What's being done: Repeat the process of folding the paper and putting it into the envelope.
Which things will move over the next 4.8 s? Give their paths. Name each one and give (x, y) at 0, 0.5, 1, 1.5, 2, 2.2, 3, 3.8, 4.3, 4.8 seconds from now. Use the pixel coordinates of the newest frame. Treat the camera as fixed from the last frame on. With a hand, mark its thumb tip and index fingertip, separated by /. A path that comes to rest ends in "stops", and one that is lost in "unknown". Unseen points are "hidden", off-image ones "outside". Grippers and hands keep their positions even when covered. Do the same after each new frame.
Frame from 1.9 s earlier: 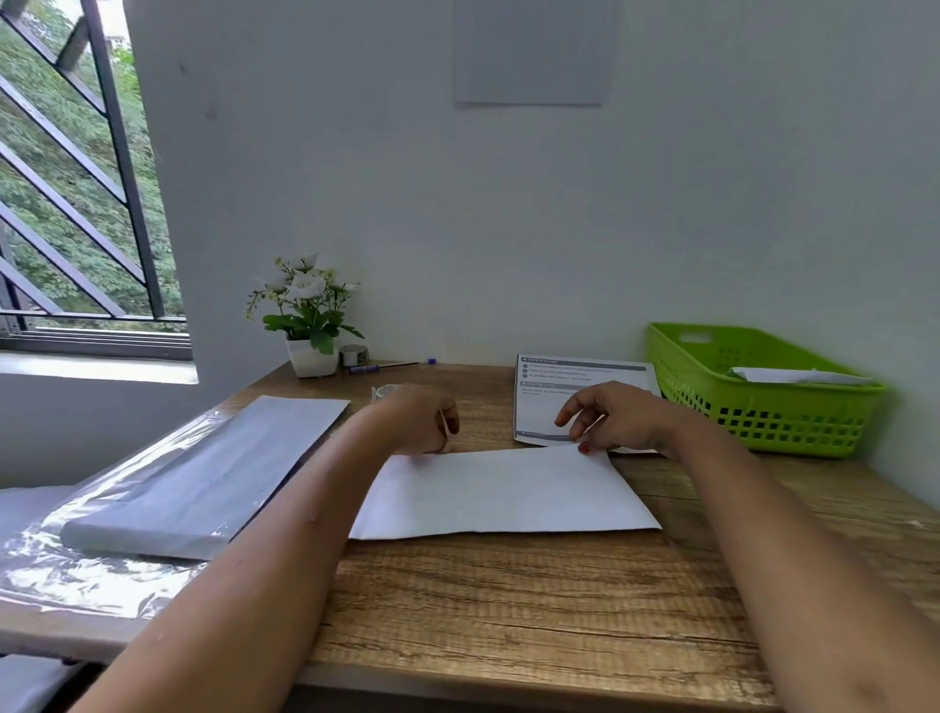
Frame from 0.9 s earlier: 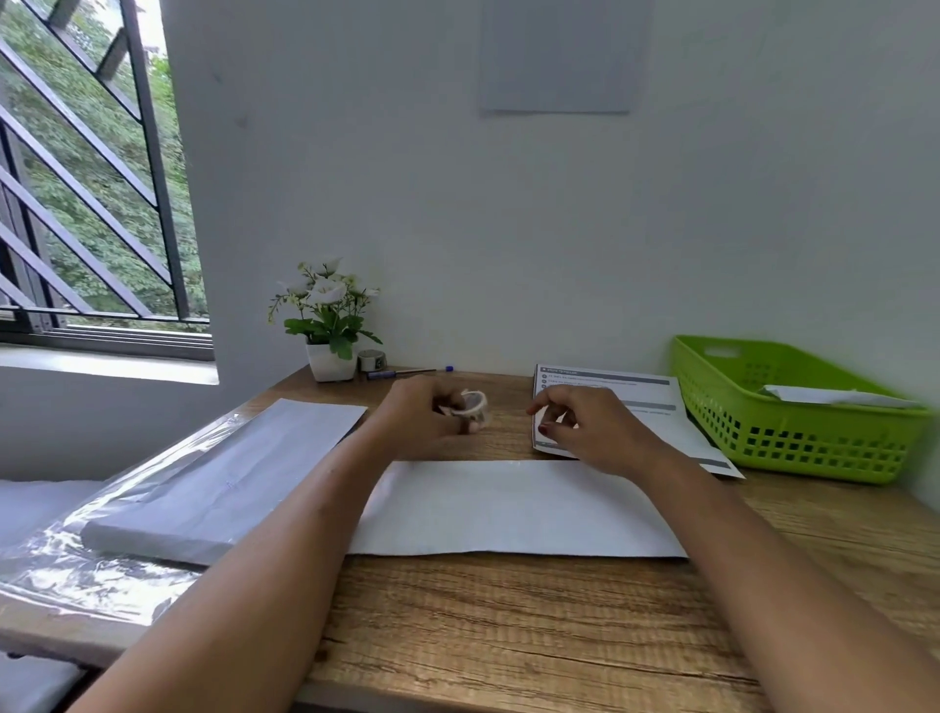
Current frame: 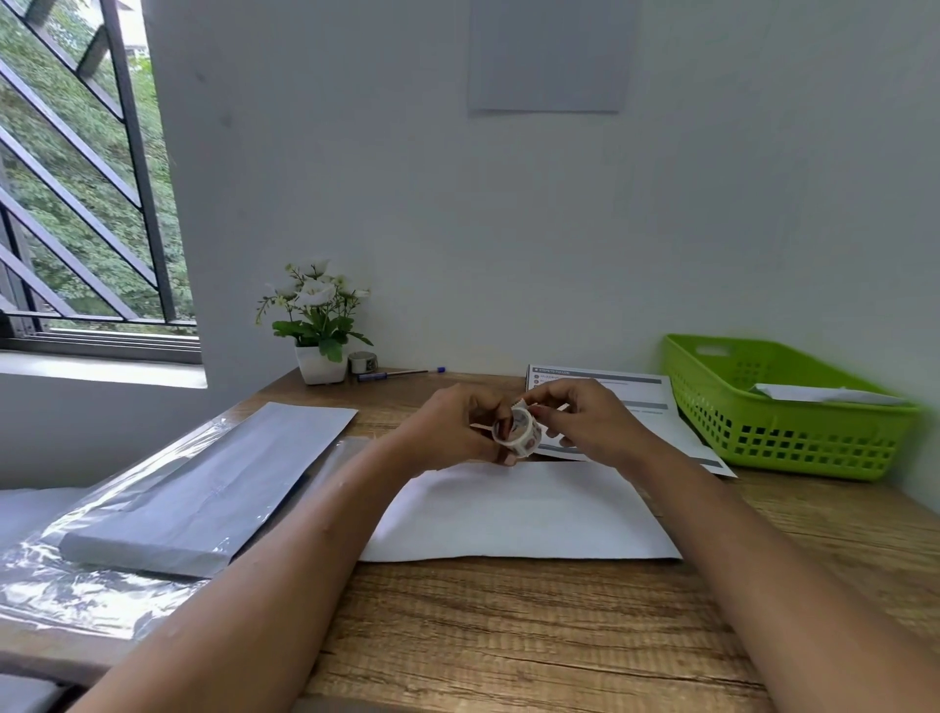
small roll of stamp stickers: (517, 429) (516, 434) (493, 421) (429, 419) (422, 407) stops
small teal stamp: hidden (526, 403) (533, 395) (527, 401) (572, 407) (565, 424) (592, 451) (593, 473) stops
left hand: (508, 466)/(508, 440) (512, 461)/(512, 438) (502, 424)/(477, 436) (422, 414)/(424, 410) (545, 423)/(551, 385) (576, 435)/(572, 398) (590, 477)/(580, 409) (581, 506)/(585, 445) (591, 509)/(588, 461) (591, 507)/(599, 465)
right hand: (528, 407)/(516, 404) (537, 399)/(533, 401) (547, 389)/(543, 388) (541, 403)/(540, 394) (589, 409)/(592, 381) (581, 436)/(589, 401) (604, 457)/(584, 441) (603, 483)/(583, 465) (597, 490)/(575, 471) (592, 493)/(582, 466)

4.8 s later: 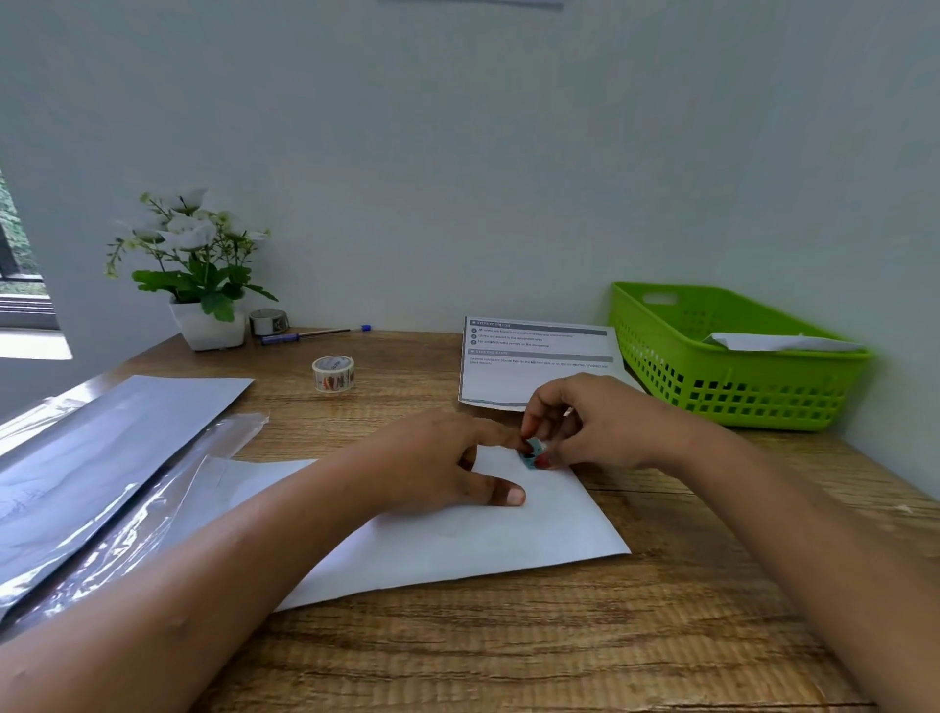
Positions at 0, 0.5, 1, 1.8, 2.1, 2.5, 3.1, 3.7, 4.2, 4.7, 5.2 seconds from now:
left hand: (530, 485)/(540, 433) (529, 486)/(528, 431) (540, 489)/(524, 433) (544, 490)/(517, 428) (547, 496)/(516, 431) (544, 493)/(511, 427) (541, 493)/(533, 418) (542, 491)/(523, 432) (549, 493)/(523, 435) (542, 496)/(516, 435) (460, 471)/(425, 436)
right hand: (532, 466)/(521, 436) (532, 438)/(533, 440) (541, 458)/(544, 445) (518, 462)/(539, 445) (516, 468)/(537, 447) (513, 456)/(542, 445) (525, 432)/(541, 434) (533, 451)/(542, 434) (532, 466)/(548, 446) (514, 470)/(541, 442) (553, 488)/(542, 437)

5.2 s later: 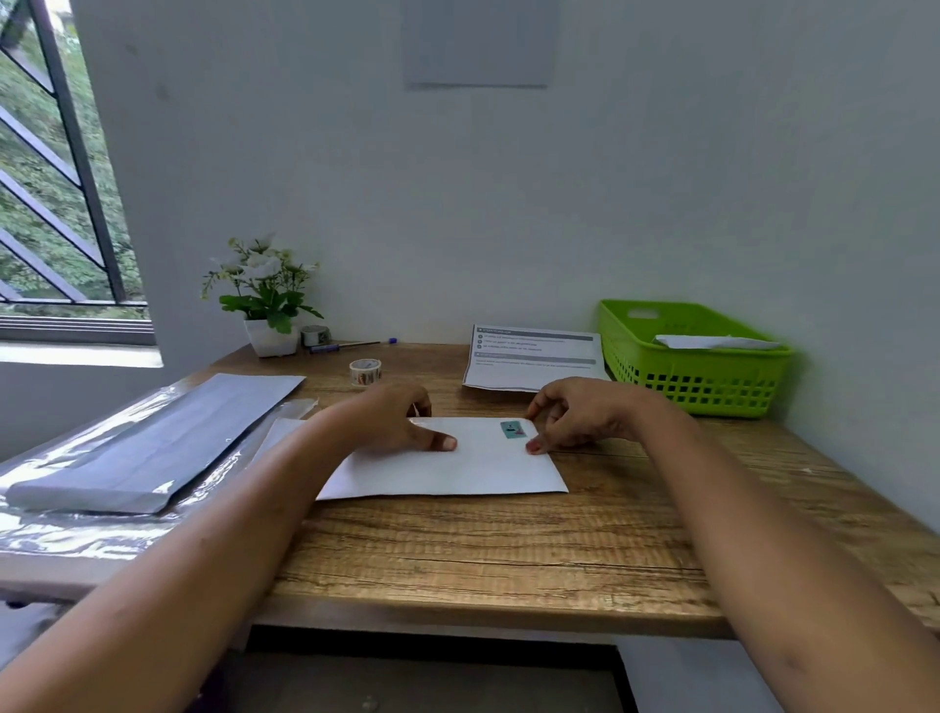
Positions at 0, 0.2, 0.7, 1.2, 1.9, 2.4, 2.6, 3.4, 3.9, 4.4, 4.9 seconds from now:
white envelope: (419, 460) (423, 456) (460, 322) (621, 282) (729, 299) (704, 320) (706, 325) hidden hidden hidden hidden
small teal stamp: (513, 429) (505, 412) (477, 202) (582, 227) hidden hidden hidden hidden hidden hidden hidden
printed paper sheet: (536, 359) (536, 359) (536, 359) (536, 359) (536, 359) (536, 359) (536, 359) (536, 359) (536, 359) (512, 419) (490, 433)
left hand: (456, 439)/(433, 417) (437, 417)/(428, 416) (436, 258)/(436, 272) (563, 287)/(552, 271) (708, 306)/(694, 314) (688, 332)/(677, 329) (684, 339)/(679, 322) (681, 331)/(674, 355) (580, 350)/(576, 339) (497, 413)/(489, 408) (470, 396)/(442, 380)
right hand: (526, 452)/(523, 419) (516, 423)/(521, 405) (502, 345)/(520, 354) (639, 335)/(638, 314) (752, 317)/(751, 312) (702, 336)/(713, 328) (702, 345)/(707, 334) (679, 331)/(669, 347) (597, 336)/(582, 336) (512, 401)/(519, 385) (478, 412)/(502, 395)

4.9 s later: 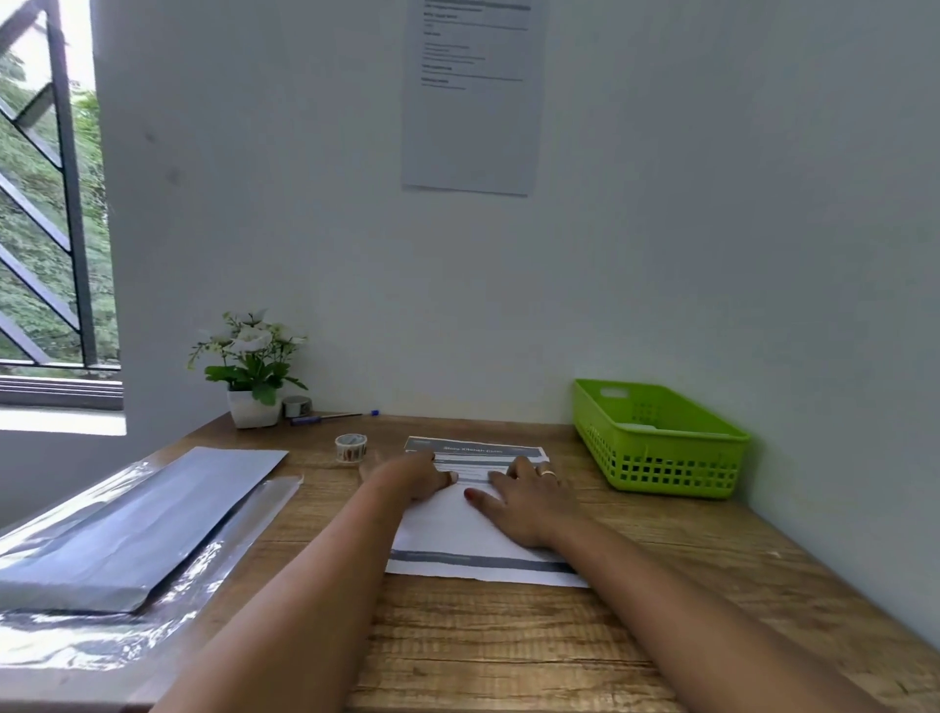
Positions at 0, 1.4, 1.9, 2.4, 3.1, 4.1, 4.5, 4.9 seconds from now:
printed paper sheet: (473, 512) (494, 503) (496, 505) (494, 488) (486, 492) (475, 505) (488, 491) (482, 486)
left hand: (456, 473)/(426, 455) (453, 420)/(456, 416) (487, 425)/(486, 425) (444, 425)/(451, 426) (437, 406)/(434, 415) (464, 471)/(469, 460) (402, 451)/(413, 440) (417, 454)/(430, 457)
right hand: (467, 492)/(487, 473) (507, 450)/(510, 436) (497, 428)/(488, 429) (552, 431)/(543, 436) (568, 450)/(546, 448) (473, 484)/(480, 463) (533, 478)/(537, 480) (475, 514)/(475, 467)

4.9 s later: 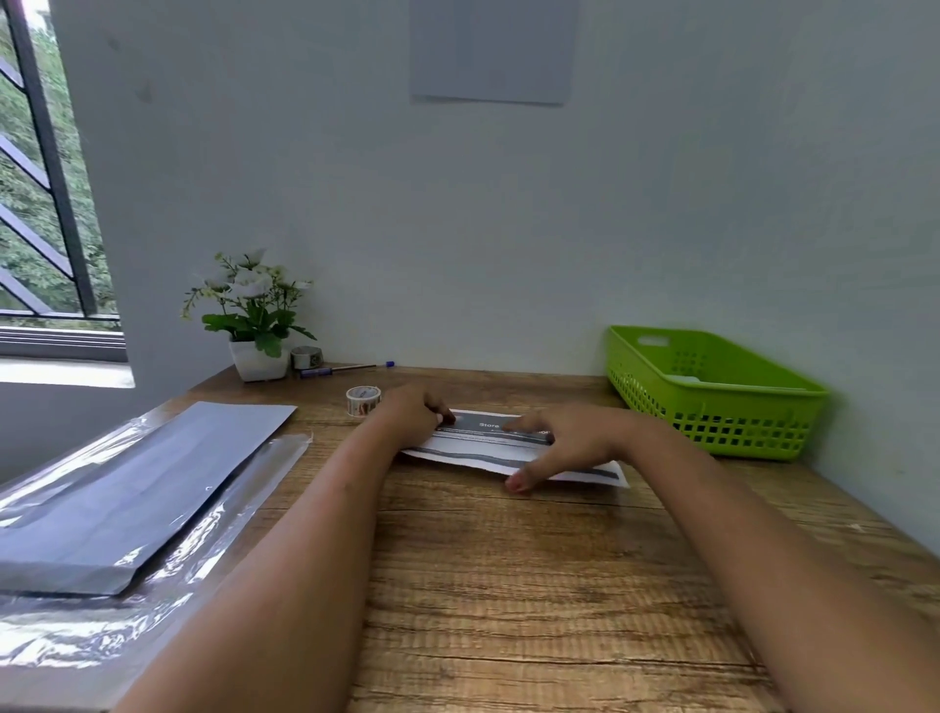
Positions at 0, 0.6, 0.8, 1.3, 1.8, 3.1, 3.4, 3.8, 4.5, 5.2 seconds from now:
printed paper sheet: (511, 447) (519, 412) (516, 408) (522, 419) (517, 424) (503, 353) (544, 422) (566, 440) stops
white envelope: (144, 487) (144, 487) (144, 487) (144, 487) (144, 487) (144, 487) (144, 487) (144, 487) (176, 472) (211, 359)
left hand: (436, 409)/(451, 412) (438, 336)/(454, 393) (474, 412)/(441, 396) (465, 436)/(484, 407) (446, 430)/(489, 410) (493, 352)/(490, 341) (524, 412)/(513, 414) (516, 432)/(522, 421) (227, 459)/(151, 455) (224, 384)/(231, 355)
right hand: (504, 478)/(501, 425) (557, 404)/(540, 355) (550, 431)/(543, 368) (468, 455)/(468, 423) (546, 439)/(584, 417) (566, 356)/(616, 319) (567, 414)/(576, 376) (589, 424)/(580, 408) (259, 472)/(262, 471) (297, 394)/(313, 382)

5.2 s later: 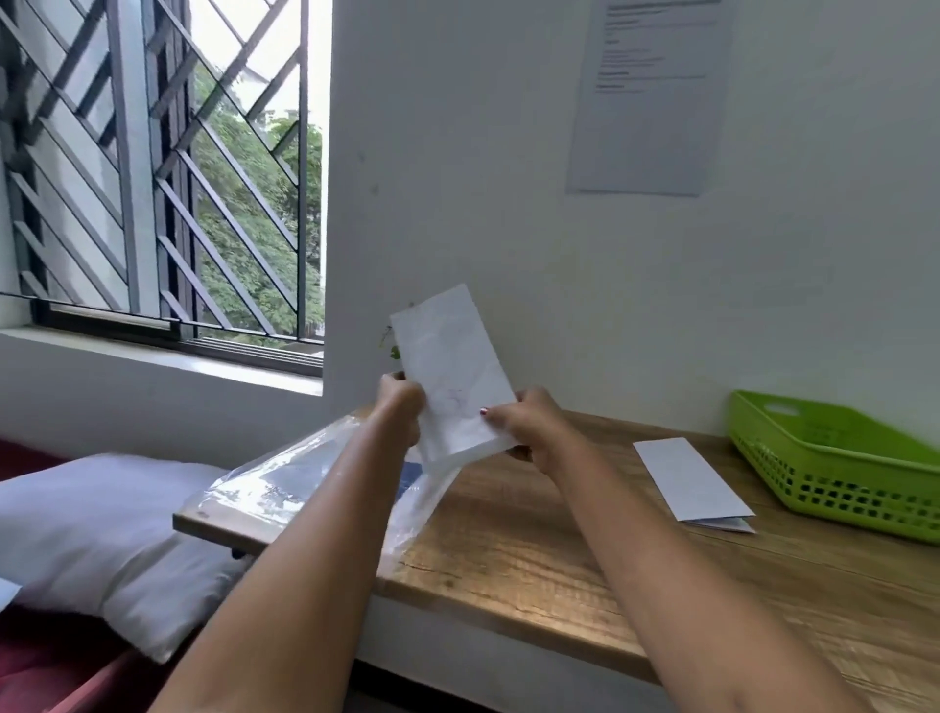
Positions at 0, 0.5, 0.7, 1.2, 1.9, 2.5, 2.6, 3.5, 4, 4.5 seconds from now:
printed paper sheet: (692, 481) (692, 481) (692, 481) (679, 477) (698, 442) (688, 440) (706, 428) (694, 483) (666, 485) (645, 466)
white envelope: (451, 376) (603, 411) (604, 425) (601, 450) (602, 442) (597, 426) (599, 428) (609, 430) (610, 432) (602, 433)
left hand: (421, 398)/(423, 378) (585, 414)/(575, 405) (578, 445)/(586, 445) (589, 457)/(595, 451) (596, 472)/(594, 469) (592, 436)/(608, 438) (594, 440)/(614, 441) (610, 475)/(637, 457) (630, 487)/(651, 470) (599, 470)/(618, 445)
right hand: (482, 410)/(488, 404) (631, 416)/(617, 409) (594, 443)/(583, 442) (661, 480)/(681, 473) (702, 444)/(702, 444) (690, 435)/(681, 423) (709, 433)/(691, 412) (698, 493)/(676, 483) (656, 463)/(684, 456) (665, 497)/(653, 475)

